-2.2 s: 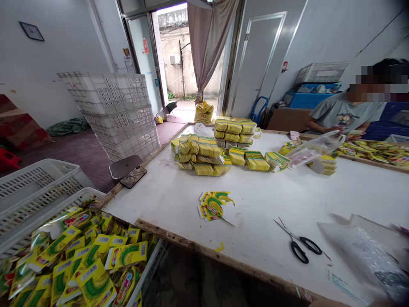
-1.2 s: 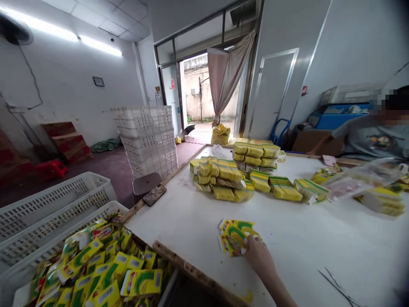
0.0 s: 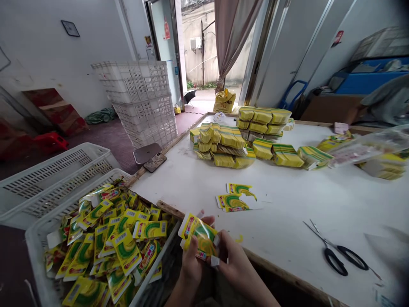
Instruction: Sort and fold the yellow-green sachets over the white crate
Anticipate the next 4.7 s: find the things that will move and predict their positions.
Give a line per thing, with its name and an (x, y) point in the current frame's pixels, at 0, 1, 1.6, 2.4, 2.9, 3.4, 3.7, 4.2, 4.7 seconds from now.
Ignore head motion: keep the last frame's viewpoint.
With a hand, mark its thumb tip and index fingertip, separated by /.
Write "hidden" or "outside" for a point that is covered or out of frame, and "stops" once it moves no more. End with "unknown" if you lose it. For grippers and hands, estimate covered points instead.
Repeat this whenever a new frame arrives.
yellow-green sachet carton: (200, 237) (204, 263) (217, 264) (208, 263) (215, 256) (126, 238) (124, 234) stops
yellow-green sachet carton: (231, 202) (231, 202) (231, 202) (231, 202) (231, 202) (236, 213) (239, 209) (198, 245) (214, 239)
right hand: (209, 255)/(218, 251) (228, 256)/(215, 258) (219, 252)/(205, 240) (209, 281)/(211, 235) (217, 272)/(212, 258) (257, 218)/(246, 204) (255, 222)/(247, 206) (204, 280)/(204, 250) (219, 250)/(216, 235)

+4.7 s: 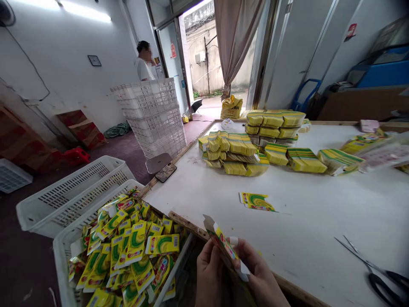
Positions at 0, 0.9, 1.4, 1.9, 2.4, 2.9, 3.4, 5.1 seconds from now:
yellow-green sachet carton: (225, 247) (229, 253) (230, 259) (232, 264) (226, 254) (214, 244) (144, 235) hidden
yellow-green sachet carton: (257, 202) (257, 202) (257, 202) (257, 202) (257, 202) (257, 202) (250, 199) (211, 231)
left hand: (219, 242)/(222, 239) (224, 259)/(221, 232) unknown
right hand: (232, 258)/(227, 243) (233, 265)/(230, 266) unknown

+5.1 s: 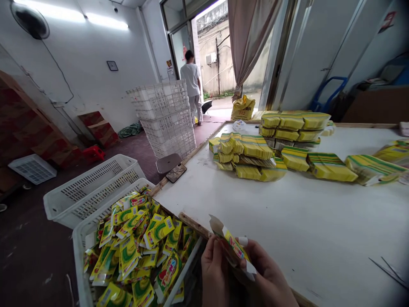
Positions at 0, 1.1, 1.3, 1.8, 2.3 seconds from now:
yellow-green sachet carton: (232, 246) (252, 267) (251, 274) (236, 261) (232, 260)
left hand: (215, 238)/(224, 238) (241, 293)/(231, 245) (243, 301)/(237, 259) (231, 269)/(218, 241) (227, 269)/(219, 236)
right hand: (242, 259)/(236, 241) (248, 255)/(233, 238) (242, 261)/(226, 246) (245, 271)/(230, 253) (243, 269)/(235, 264)

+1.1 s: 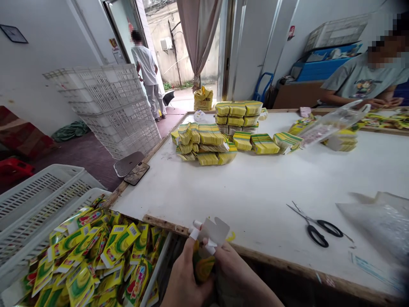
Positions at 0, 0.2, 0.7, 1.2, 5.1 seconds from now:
yellow-green sachet carton: (208, 249) (206, 256) (195, 249) (190, 250) (136, 288)
left hand: (206, 272)/(195, 233) (208, 278)/(201, 244) (197, 255)/(183, 233) (192, 257)/(182, 229) (139, 303)/(123, 285)
right hand: (206, 238)/(195, 226) (201, 246)/(190, 236) (207, 251)/(194, 240) (204, 251)/(198, 250) (282, 286)/(272, 270)

